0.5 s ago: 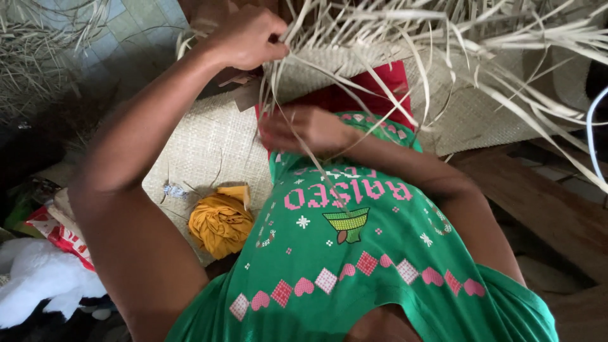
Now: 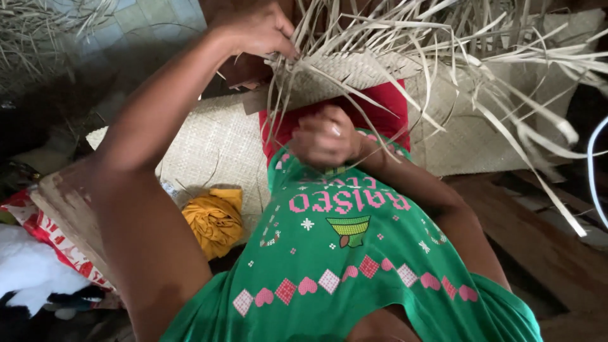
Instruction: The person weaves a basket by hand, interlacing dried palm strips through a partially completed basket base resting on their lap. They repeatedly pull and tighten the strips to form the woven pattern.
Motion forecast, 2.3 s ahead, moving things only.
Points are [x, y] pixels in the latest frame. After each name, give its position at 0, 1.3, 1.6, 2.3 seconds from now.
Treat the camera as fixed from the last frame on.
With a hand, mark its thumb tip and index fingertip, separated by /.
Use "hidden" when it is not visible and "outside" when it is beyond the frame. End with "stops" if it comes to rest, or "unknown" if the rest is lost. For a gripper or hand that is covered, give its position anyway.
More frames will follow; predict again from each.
right hand: [300, 158]/[296, 152] [279, 115]/[279, 106] [280, 118]/[274, 111] [387, 140]/[378, 146]

